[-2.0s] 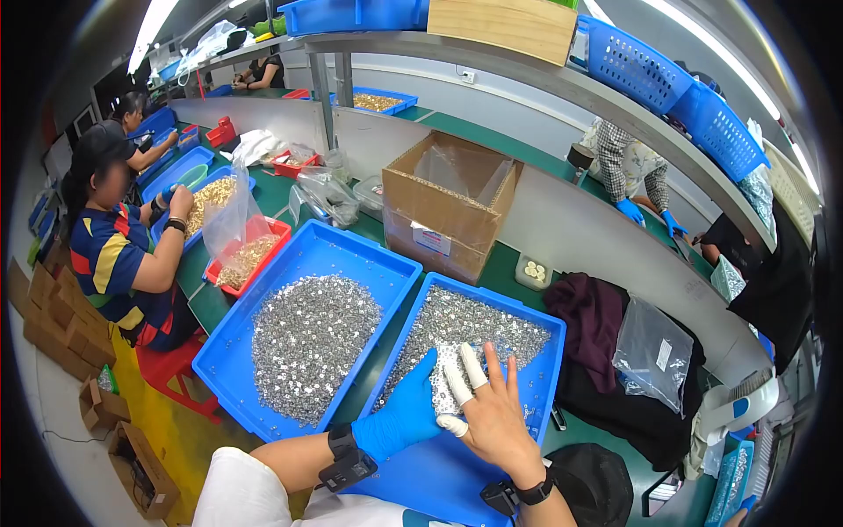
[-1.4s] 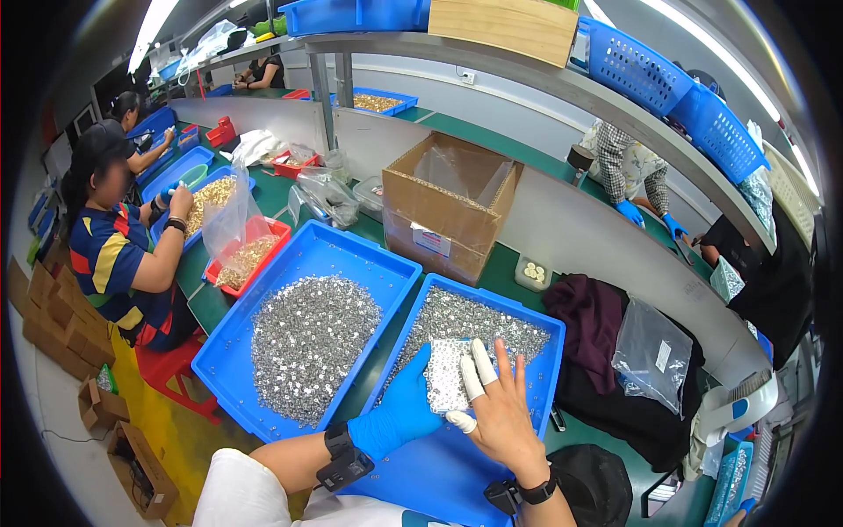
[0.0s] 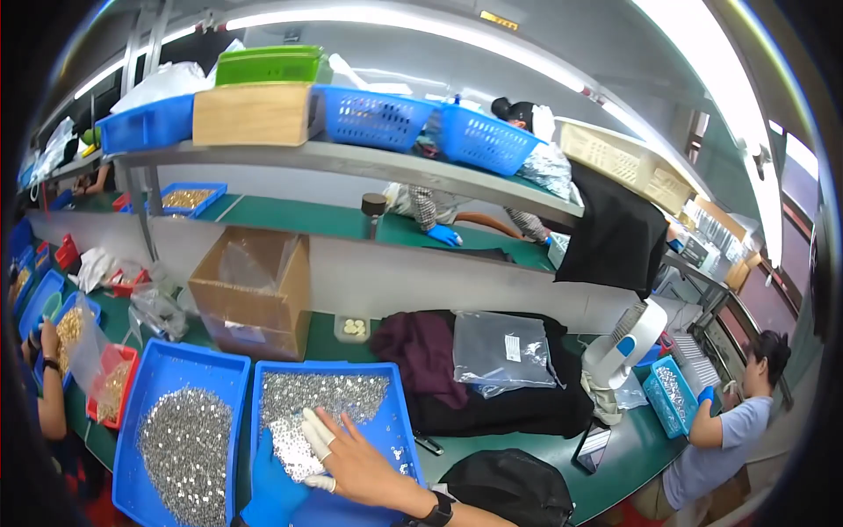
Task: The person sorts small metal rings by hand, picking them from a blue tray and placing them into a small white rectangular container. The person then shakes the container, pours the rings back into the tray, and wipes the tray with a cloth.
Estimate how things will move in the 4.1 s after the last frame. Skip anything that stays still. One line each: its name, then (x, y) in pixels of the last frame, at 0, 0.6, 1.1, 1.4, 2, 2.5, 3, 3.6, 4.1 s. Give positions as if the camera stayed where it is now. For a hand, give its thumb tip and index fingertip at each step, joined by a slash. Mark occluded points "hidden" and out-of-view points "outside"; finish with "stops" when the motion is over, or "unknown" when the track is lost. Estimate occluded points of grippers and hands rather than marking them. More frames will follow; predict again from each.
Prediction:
small white rectangular container of metal rings: (298, 447) (294, 448) (288, 434) (282, 430) (265, 430) (296, 440) (301, 447) stops
left hand: (267, 430)/(296, 416) (272, 437)/(290, 419) (299, 422)/(314, 406) (288, 427)/(299, 411) (274, 449)/(273, 429) (285, 438)/(288, 419) (273, 431)/(305, 420) stops
right hand: (307, 477)/(308, 423) (300, 479)/(298, 424) (290, 506)/(280, 448) (289, 511)/(276, 454) (279, 504)/(271, 451) (315, 444)/(323, 433) (321, 443)/(312, 450) (325, 436)/(320, 446) (324, 435)/(318, 446)

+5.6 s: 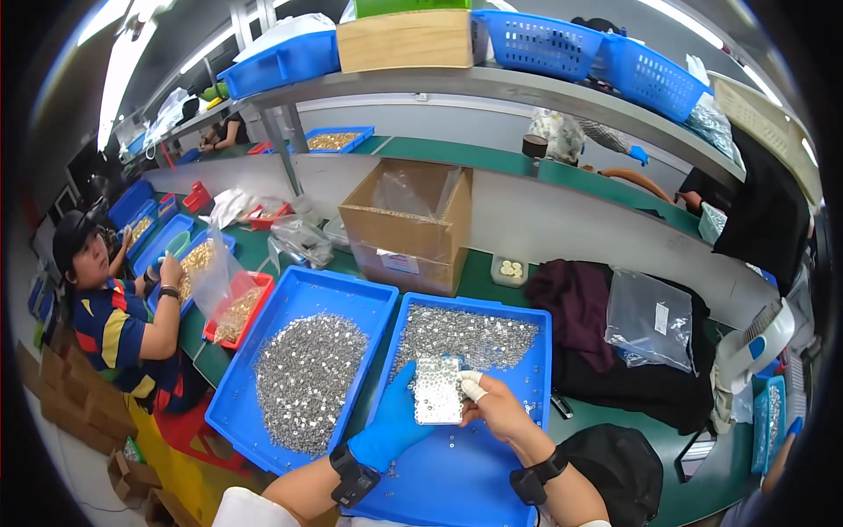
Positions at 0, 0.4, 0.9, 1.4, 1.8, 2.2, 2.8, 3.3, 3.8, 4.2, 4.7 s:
small white rectangular container of metal rings: (439, 391) (443, 384) (434, 393) (433, 394) (436, 389) (432, 386) (423, 379) (421, 377) (425, 381) (428, 383) (432, 386)
left hand: (411, 364)/(449, 361) (402, 357)/(425, 354) (404, 354)/(433, 353) (403, 351)/(429, 347) (405, 355)/(431, 351) (408, 361)/(445, 360) (399, 355)/(434, 349) (397, 354)/(431, 346) unknown
right hand: (462, 384)/(448, 383) (468, 379)/(454, 375) (461, 387)/(447, 383) (459, 387)/(445, 383) (463, 383)/(450, 378) (461, 385)/(450, 380) (466, 393)/(453, 364) (441, 406)/(450, 362) (434, 414)/(452, 363) stops

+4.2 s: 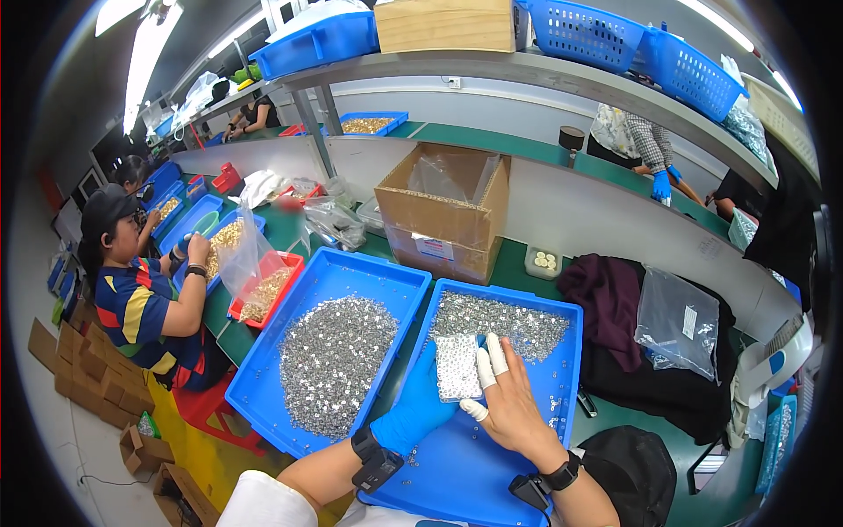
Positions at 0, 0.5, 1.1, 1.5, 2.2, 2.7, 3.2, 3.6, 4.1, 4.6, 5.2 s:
small white rectangular container of metal rings: (460, 370) (464, 374) (479, 393) (478, 396) (474, 391) (472, 390) (455, 363) stops
right hand: (464, 402)/(485, 351) (465, 401)/(481, 353) (509, 366)/(501, 341) (510, 364)/(487, 351) (493, 377)/(481, 355) (492, 378)/(484, 350) (485, 388)/(482, 354) (475, 397)/(474, 360) (464, 408)/(462, 370) (455, 432)/(444, 398) (458, 428)/(446, 387)

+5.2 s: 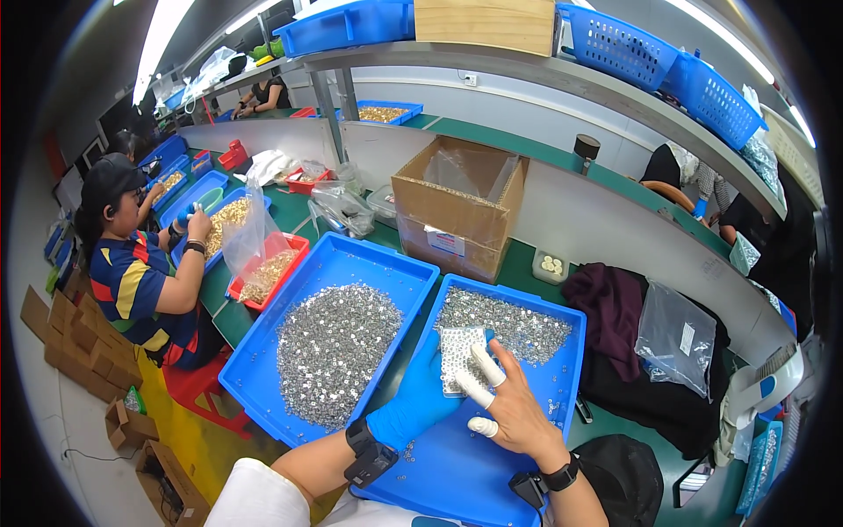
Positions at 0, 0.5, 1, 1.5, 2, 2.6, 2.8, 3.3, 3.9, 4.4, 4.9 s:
small white rectangular container of metal rings: (461, 360) (461, 360) (464, 363) (465, 361) (460, 358) (463, 361) (463, 361) (466, 365) (473, 373) (470, 367) (468, 364)
right hand: (462, 426)/(451, 384) (471, 419)/(463, 384) (469, 418)/(461, 393) (483, 397)/(488, 353) (469, 406)/(484, 352) unknown

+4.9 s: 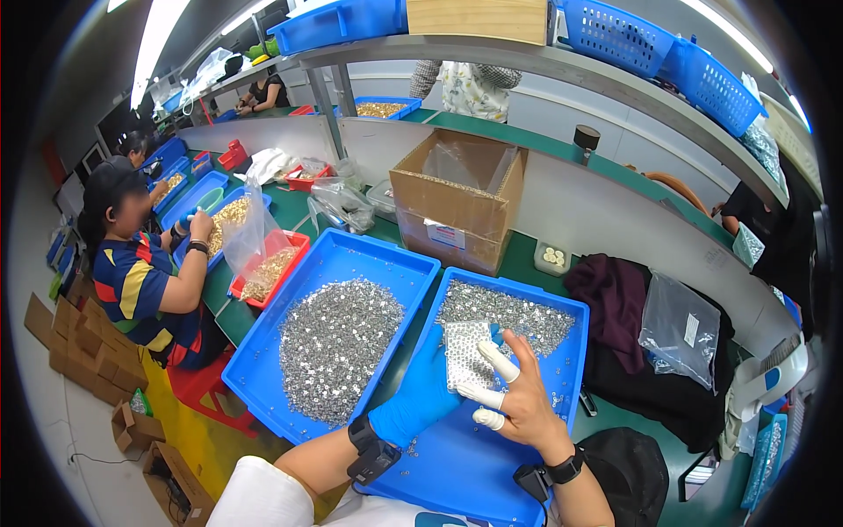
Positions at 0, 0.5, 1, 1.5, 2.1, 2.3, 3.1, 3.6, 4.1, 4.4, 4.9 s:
small white rectangular container of metal rings: (470, 357) (468, 356) (461, 346) (460, 350) (471, 364) (478, 394) (483, 416) (471, 411) (466, 409) (470, 406) (477, 409)
left hand: (443, 326)/(485, 324) (439, 324)/(485, 323) (434, 319)/(476, 315) (436, 321)/(475, 316) (446, 331)/(492, 332) (453, 346)/(506, 357) (467, 355)/(523, 379) (458, 354)/(501, 377) (453, 353)/(494, 375) (458, 352)/(500, 373) (472, 358)/(508, 379)
right hand: (473, 413)/(466, 384) (469, 415)/(462, 387) (481, 396)/(490, 353) (475, 396)/(487, 346) (514, 374)/(526, 325) (548, 351)/(542, 316) (515, 354)/(528, 322) (508, 360)/(525, 324) unknown

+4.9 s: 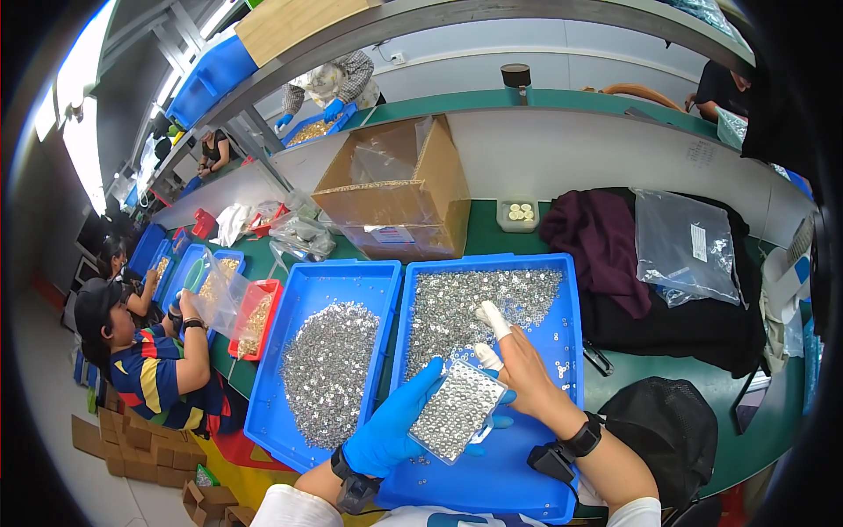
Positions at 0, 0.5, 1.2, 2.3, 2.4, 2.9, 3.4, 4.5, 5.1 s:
small white rectangular container of metal rings: (457, 411) (455, 411) (455, 410) (435, 391) stops
left hand: (435, 361)/(486, 369) (434, 362)/(483, 369) (433, 361)/(483, 368) (410, 347)/(454, 348) (406, 347)/(452, 347) (405, 348)/(463, 357) stops

